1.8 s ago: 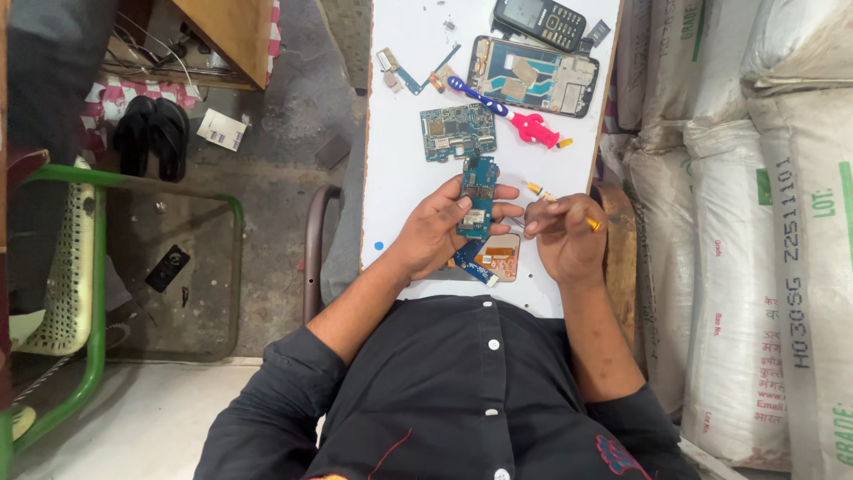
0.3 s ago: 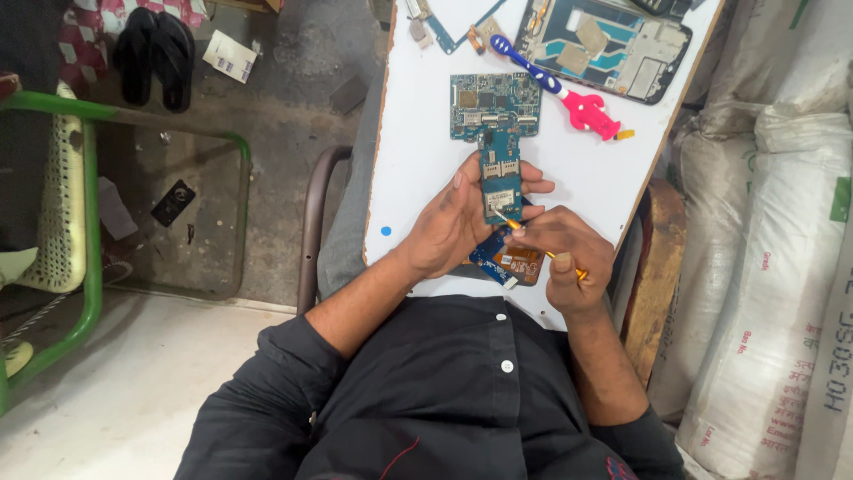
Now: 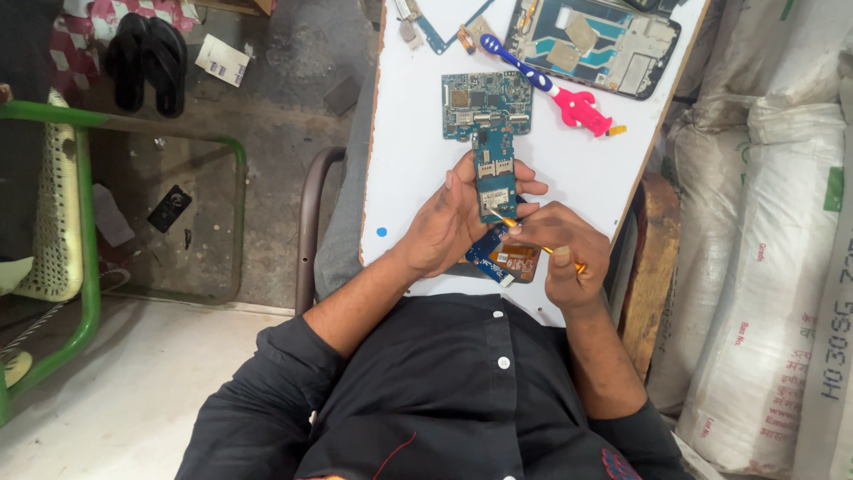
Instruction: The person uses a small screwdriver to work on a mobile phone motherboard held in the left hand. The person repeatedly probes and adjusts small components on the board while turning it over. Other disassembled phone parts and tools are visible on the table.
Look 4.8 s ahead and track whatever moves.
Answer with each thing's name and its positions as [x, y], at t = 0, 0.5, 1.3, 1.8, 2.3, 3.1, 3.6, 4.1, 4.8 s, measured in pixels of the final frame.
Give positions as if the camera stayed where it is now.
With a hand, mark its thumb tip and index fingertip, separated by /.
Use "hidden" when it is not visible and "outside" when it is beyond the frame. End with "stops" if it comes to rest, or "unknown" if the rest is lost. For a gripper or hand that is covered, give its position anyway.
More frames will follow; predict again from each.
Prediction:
narrow teal phone motherboard: [496, 175] [501, 179] [504, 185] [511, 188] [518, 196] [524, 207] [519, 204] [521, 191] [520, 176]
small orange screwdriver: [541, 244] [549, 243] [557, 240] [568, 237] [569, 237] [577, 236] [579, 235] [584, 228] [581, 223]
left hand: [446, 172]/[515, 159] [450, 175]/[522, 162] [490, 199]/[522, 167] [496, 230]/[529, 167] [517, 242]/[530, 152] [513, 250]/[538, 173] [512, 248]/[540, 177] [510, 223]/[539, 179] [502, 203]/[523, 146]
right hand: [558, 247]/[517, 232] [573, 246]/[524, 233] [579, 241]/[534, 228] [608, 238]/[547, 228] [634, 235]/[560, 236] [648, 232]/[569, 239] [645, 234]/[569, 235] [657, 222]/[578, 235] [649, 228]/[581, 222]

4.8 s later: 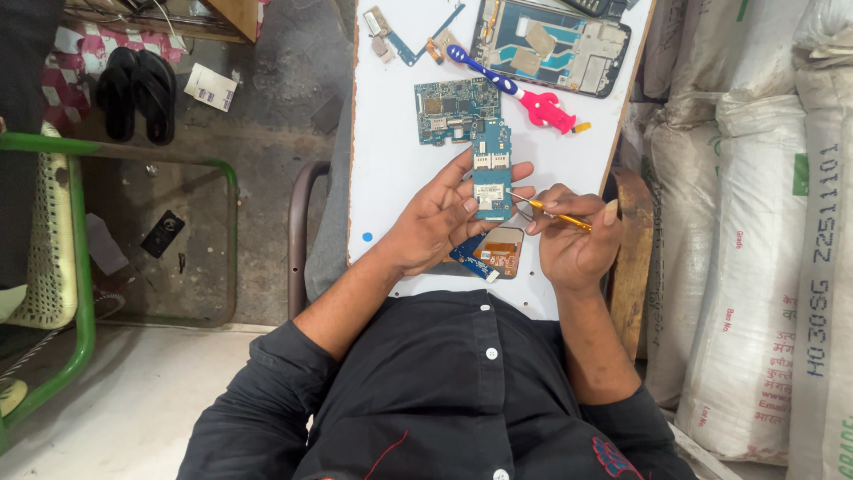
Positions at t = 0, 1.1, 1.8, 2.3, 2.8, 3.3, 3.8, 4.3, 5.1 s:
narrow teal phone motherboard: [492, 171] [491, 171] [488, 169] [486, 165] [481, 161] [476, 166] [463, 191] [454, 178] [455, 174]
small orange screwdriver: [554, 213] [558, 219] [556, 224] [557, 219] [538, 252] [542, 248] [542, 248] [546, 243] [539, 241]
left hand: [476, 196]/[493, 143] [473, 201]/[492, 142] [476, 203]/[494, 144] [484, 217]/[485, 133] [471, 206]/[483, 137] [473, 205]/[481, 137] [482, 221]/[488, 144] [464, 197]/[476, 141] [466, 187]/[460, 124]
right hand: [617, 214]/[555, 213] [613, 213]/[551, 219] [594, 221]/[542, 216] [600, 219]/[545, 210] [561, 255]/[523, 231] [563, 249]/[527, 229] [566, 244]/[526, 231] [576, 239]/[529, 228] [562, 234]/[521, 221]

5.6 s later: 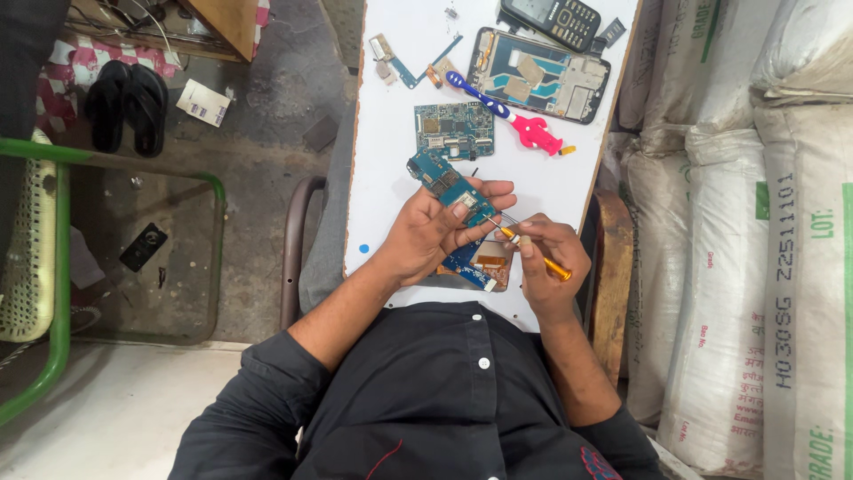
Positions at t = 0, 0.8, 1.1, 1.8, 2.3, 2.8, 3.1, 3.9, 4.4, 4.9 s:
small orange screwdriver: [532, 251] [545, 236] [544, 237] [538, 242] [550, 231] stops
left hand: [462, 200]/[481, 183] [463, 215]/[480, 159] [468, 213]/[483, 165] [467, 204]/[482, 196] [475, 201]/[489, 186] [474, 205]/[492, 196] [471, 202]/[490, 193] [472, 206]/[487, 174] [473, 212]/[484, 182] [463, 201]/[487, 168]
right hand: [524, 242]/[524, 227] [542, 231]/[537, 222] [542, 234]/[535, 223] [527, 244]/[525, 230] [540, 229]/[532, 218] [542, 233]/[534, 223] [540, 234]/[532, 223] [544, 232]/[532, 223] [552, 226]/[539, 225] [557, 225]/[545, 226]

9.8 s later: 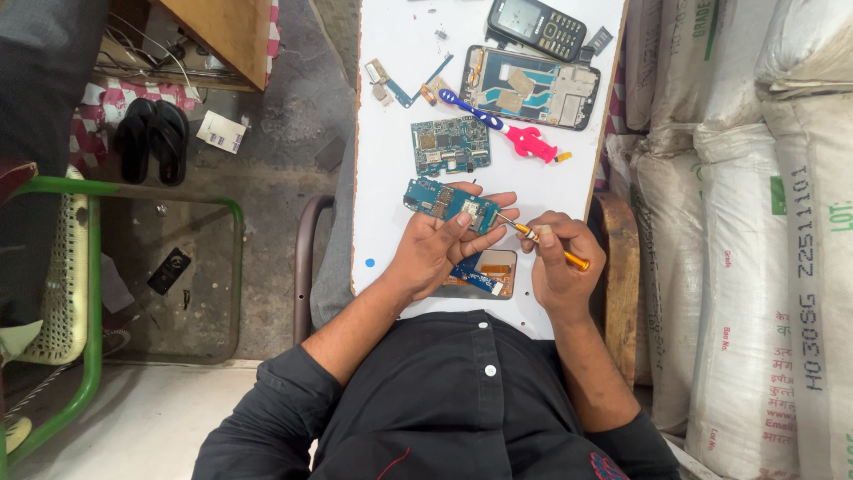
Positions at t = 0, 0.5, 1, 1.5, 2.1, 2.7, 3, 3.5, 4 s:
left hand: [465, 209]/[482, 188] [463, 209]/[481, 188] [464, 209]/[480, 190] [465, 209]/[481, 191] [466, 210]/[482, 192] [469, 210]/[484, 196] [468, 211]/[484, 195] [469, 213]/[483, 197] [449, 200]/[467, 178]
right hand: [545, 235]/[542, 235] [544, 235]/[541, 237] [543, 234]/[540, 236] [542, 234]/[540, 236] [540, 234]/[536, 236] [541, 233]/[537, 235] [539, 233]/[536, 235] [538, 233]/[533, 234] [586, 239]/[559, 232]

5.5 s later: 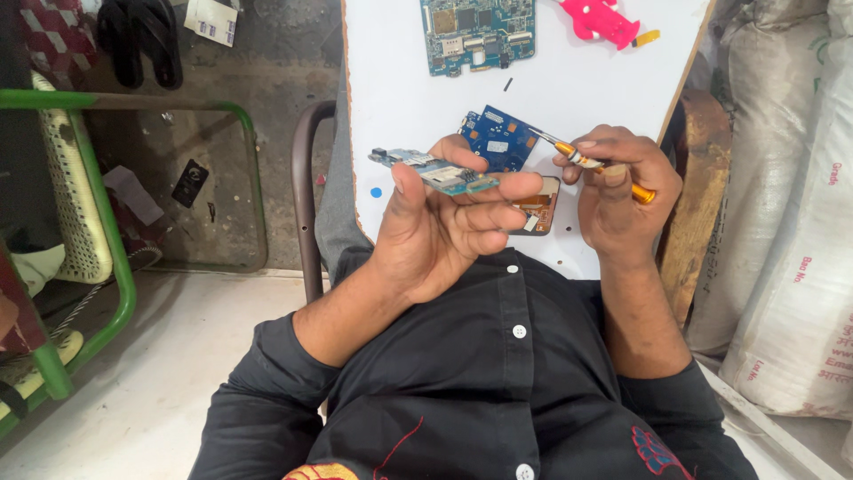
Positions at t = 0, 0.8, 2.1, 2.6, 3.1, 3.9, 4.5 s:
narrow teal phone motherboard: [435, 172] [440, 177] [463, 166] [461, 142] stops
small orange screwdriver: [594, 165] [589, 168] [593, 189] [606, 185] [594, 183] stops
left hand: [400, 165]/[471, 171] [472, 190]/[469, 145] [506, 192]/[495, 132] [480, 154]/[514, 156] [489, 152]/[513, 170] [488, 154]/[493, 188] [488, 153]/[500, 166]
right hand: [616, 180]/[591, 150] [596, 183]/[584, 152] [591, 190]/[581, 171] [612, 184]/[600, 169] [587, 176]/[585, 167] [597, 177]/[583, 166] [589, 175]/[577, 166]

